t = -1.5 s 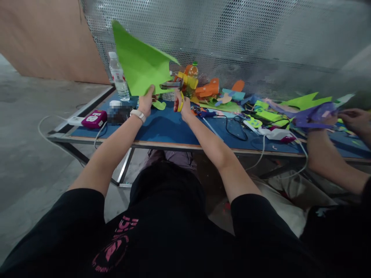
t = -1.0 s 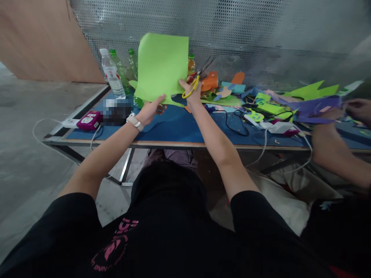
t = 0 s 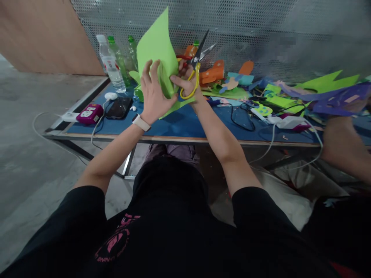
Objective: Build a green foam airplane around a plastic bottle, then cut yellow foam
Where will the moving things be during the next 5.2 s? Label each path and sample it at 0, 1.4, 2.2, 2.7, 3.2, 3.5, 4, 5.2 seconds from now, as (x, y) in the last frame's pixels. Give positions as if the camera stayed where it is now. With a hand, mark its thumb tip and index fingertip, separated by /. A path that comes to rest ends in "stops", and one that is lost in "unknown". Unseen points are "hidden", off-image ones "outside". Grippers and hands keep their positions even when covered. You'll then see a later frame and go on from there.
large green foam sheet: (158, 56) (165, 77) (166, 72) (138, 64) (137, 54) (146, 67) (147, 71) (139, 71)
yellow-handled scissors: (193, 66) (187, 67) (187, 59) (193, 48) (193, 65) (193, 65) (187, 67) (166, 88)
left hand: (183, 92)/(166, 64) (169, 86)/(164, 75) (183, 76)/(177, 93) (170, 65)/(170, 65) (167, 78)/(163, 65) (171, 78)/(165, 70) (159, 69)/(158, 75) (154, 66)/(152, 71)
right hand: (168, 74)/(181, 70) (164, 69)/(175, 79) (157, 62)/(177, 68) (163, 53)/(180, 58) (166, 58)/(178, 72) (166, 61)/(177, 72) (159, 55)/(169, 71) (149, 84)/(166, 97)

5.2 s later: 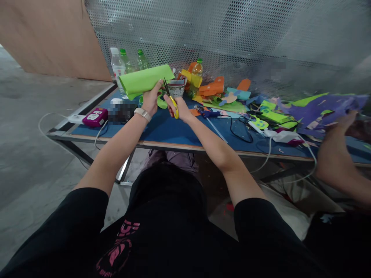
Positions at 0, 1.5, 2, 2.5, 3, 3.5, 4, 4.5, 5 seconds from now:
large green foam sheet: (146, 80) (150, 82) (149, 84) (151, 84) (153, 84) (158, 79) (155, 86) (148, 83) (148, 85)
yellow-handled scissors: (170, 98) (172, 98) (172, 98) (173, 97) (173, 96) (180, 90) (177, 96) stops
left hand: (161, 77)/(159, 82) (165, 75)/(161, 82) (165, 83)/(164, 84) (165, 86)/(164, 85) (164, 85)/(164, 86) (168, 77)/(162, 86) (147, 73)/(144, 82) (152, 80)/(143, 80) (153, 87)/(146, 79)
right hand: (155, 93)/(170, 106) (158, 89)/(170, 105) (162, 89)/(172, 106) (159, 89)/(169, 105) (158, 89)/(170, 105) (167, 83)/(178, 102) (163, 88)/(179, 102) stops

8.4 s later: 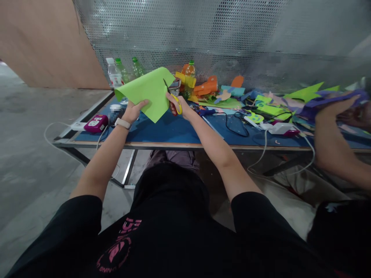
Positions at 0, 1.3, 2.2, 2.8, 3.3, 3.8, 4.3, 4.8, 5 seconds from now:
large green foam sheet: (148, 91) (158, 87) (158, 119) (165, 123) (167, 123) (165, 126) (168, 124) (165, 126) (166, 128)
yellow-handled scissors: (173, 97) (176, 93) (198, 115) (207, 117) (205, 122) (206, 125) (205, 127) stops
left hand: (148, 101)/(144, 92) (158, 129)/(146, 132) (180, 92)/(170, 92) (183, 94)/(175, 93) (183, 96)/(180, 97) (186, 99)/(180, 99) (195, 99)/(187, 101) (197, 100)/(187, 97) (200, 101)/(185, 97)
right hand: (161, 88)/(172, 103) (159, 96)/(179, 101) (185, 124)/(209, 118) (191, 126)/(216, 123) (190, 129)/(216, 126) (191, 132)/(215, 130) (189, 135)/(213, 130) (188, 136)/(211, 133) (187, 135)/(211, 134)

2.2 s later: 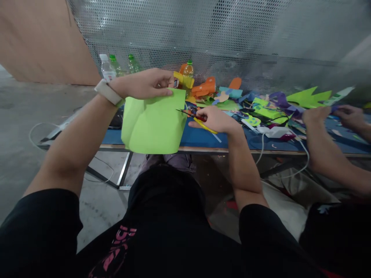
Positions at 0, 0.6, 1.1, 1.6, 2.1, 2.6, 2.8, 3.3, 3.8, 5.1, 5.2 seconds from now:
large green foam sheet: (154, 121) (162, 126) (163, 125) (161, 129) (164, 127) (161, 130) (162, 132) (161, 133) (170, 138) (174, 137) (173, 137)
yellow-handled scissors: (196, 118) (205, 121) (202, 125) (203, 128) (202, 130) (199, 131) (199, 132) (195, 132) (191, 135) (188, 134) (187, 135)
left hand: (177, 95)/(167, 93) (181, 96)/(172, 94) (180, 99)/(177, 99) (184, 102)/(178, 101) (193, 103)/(184, 103) (195, 103)/(184, 100) (198, 105)/(182, 100) (191, 103)/(177, 99) (186, 110)/(176, 104) (177, 118)/(172, 111) (176, 118)/(171, 113)
right hand: (183, 127)/(207, 121) (188, 129)/(214, 127) (187, 132)/(213, 129) (188, 136)/(212, 133) (186, 139)/(210, 133) (185, 140)/(209, 137) (184, 139)/(208, 138) (179, 136)/(204, 141) (175, 137)/(197, 143) (172, 135)/(195, 143) (172, 135)/(194, 144)

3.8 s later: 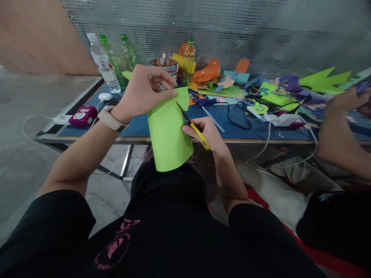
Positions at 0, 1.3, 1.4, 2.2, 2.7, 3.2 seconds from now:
large green foam sheet: (169, 130) (174, 128) (173, 128) (169, 131) (164, 137) (164, 133)
yellow-handled scissors: (192, 125) (189, 125) (188, 125) (185, 127) (182, 128) (180, 122)
left hand: (186, 98)/(175, 91) (177, 107)/(171, 100) (176, 108)/(170, 102) (173, 107)/(168, 100) (173, 112)/(168, 101) (178, 106)/(168, 97)
right hand: (174, 129)/(198, 134) (171, 126)/(196, 134) (171, 127)/(195, 135) (168, 127)/(188, 137) (162, 126)/(184, 138) (162, 119)/(184, 133)

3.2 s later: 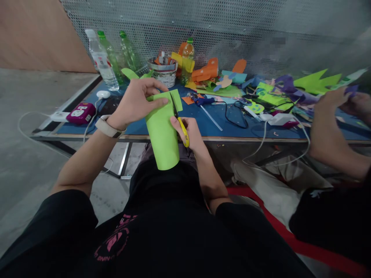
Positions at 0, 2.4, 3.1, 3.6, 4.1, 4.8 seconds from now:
large green foam sheet: (163, 130) (153, 141) (155, 130) (151, 37) (139, 47) (160, 50)
yellow-handled scissors: (179, 120) (172, 123) (181, 125) (193, 36) (171, 55) (169, 92)
small green foam strip: hidden (172, 108) (163, 75) (118, 60) (135, 83) (136, 83)
left hand: (177, 103)/(167, 94) (174, 112)/(177, 96) (176, 72)/(158, 56) (118, 57)/(111, 57) (142, 78)/(130, 85) (144, 77)/(135, 81)
right hand: (162, 115)/(182, 130) (153, 117)/(175, 134) (153, 128)/(175, 128) (162, 33)/(175, 45) (159, 47)/(170, 55) (162, 90)/(166, 82)

